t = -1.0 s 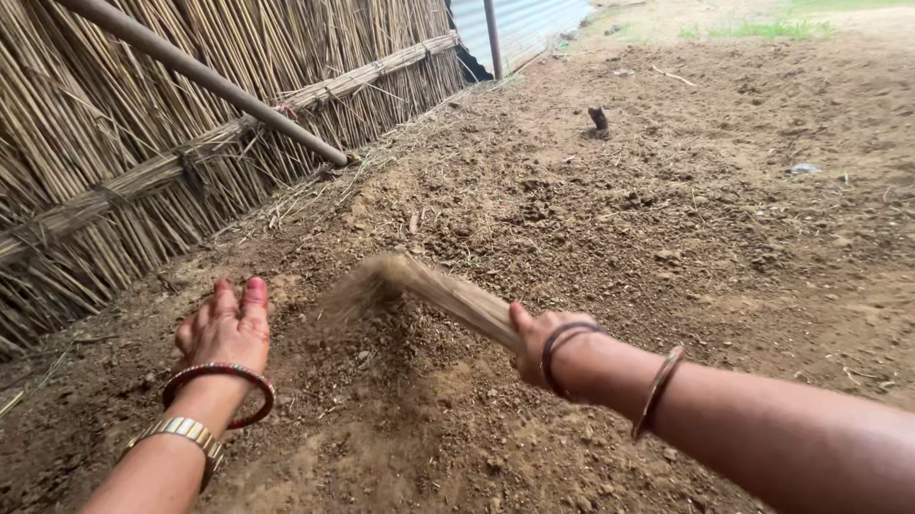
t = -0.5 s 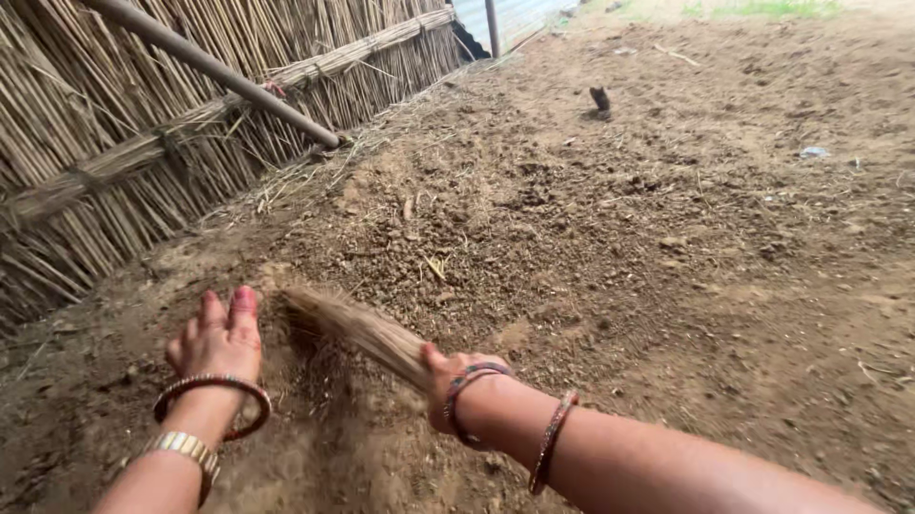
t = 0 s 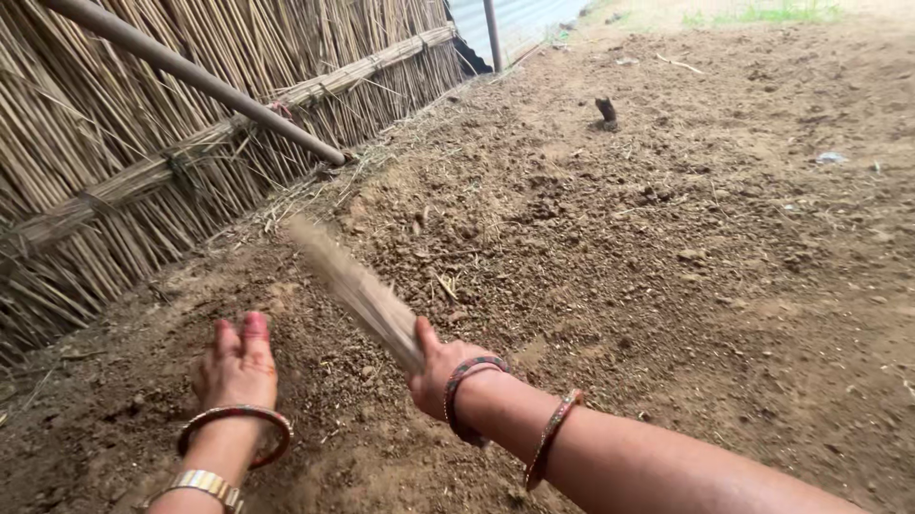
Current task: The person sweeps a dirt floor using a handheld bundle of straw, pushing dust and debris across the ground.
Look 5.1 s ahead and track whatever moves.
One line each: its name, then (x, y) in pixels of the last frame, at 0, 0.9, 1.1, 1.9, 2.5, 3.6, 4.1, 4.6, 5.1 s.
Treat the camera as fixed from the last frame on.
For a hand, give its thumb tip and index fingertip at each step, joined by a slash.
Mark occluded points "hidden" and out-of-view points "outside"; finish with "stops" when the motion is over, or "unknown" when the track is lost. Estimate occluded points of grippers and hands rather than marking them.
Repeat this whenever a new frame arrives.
straw hand broom: (377, 311) (405, 296) (340, 318) (433, 233) (434, 194) (448, 204) (455, 203) (452, 210) (447, 214)
left hand: (252, 307)/(216, 319) (260, 327)/(240, 338) (254, 335)/(232, 340) (331, 255)/(331, 276) (364, 206)/(370, 240) (342, 210)/(353, 243) (332, 216)/(354, 255) (334, 214)/(349, 249) (343, 210)/(349, 244)
right hand: (426, 374)/(435, 325) (386, 344)/(419, 320) (356, 363)/(375, 333) (425, 276)/(455, 266) (423, 235)/(457, 228) (450, 244)/(479, 233) (456, 245)/(487, 235) (457, 249)/(486, 237) (452, 255)/(485, 232)

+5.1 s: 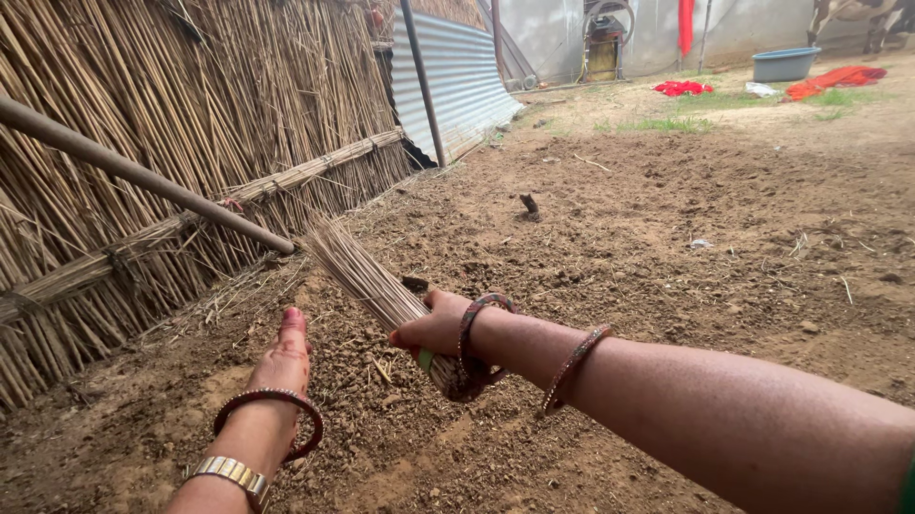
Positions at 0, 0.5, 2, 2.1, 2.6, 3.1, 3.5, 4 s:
straw hand broom: (390, 303) (395, 299) outside (369, 476) (459, 403) (434, 431) (448, 506) (451, 466)
left hand: (290, 303)/(295, 333) (309, 298)/(307, 323) (411, 351)/(374, 318) (411, 365)/(375, 327) (386, 361)/(353, 333) (408, 316)/(372, 296) (433, 316)/(395, 299) (414, 321)/(382, 313)
right hand: (394, 341)/(426, 317) (397, 338)/(427, 324) outside outside/(408, 489) (514, 450)/(490, 409) (481, 469)/(470, 436) outside/(494, 474) (517, 487)/(492, 454)

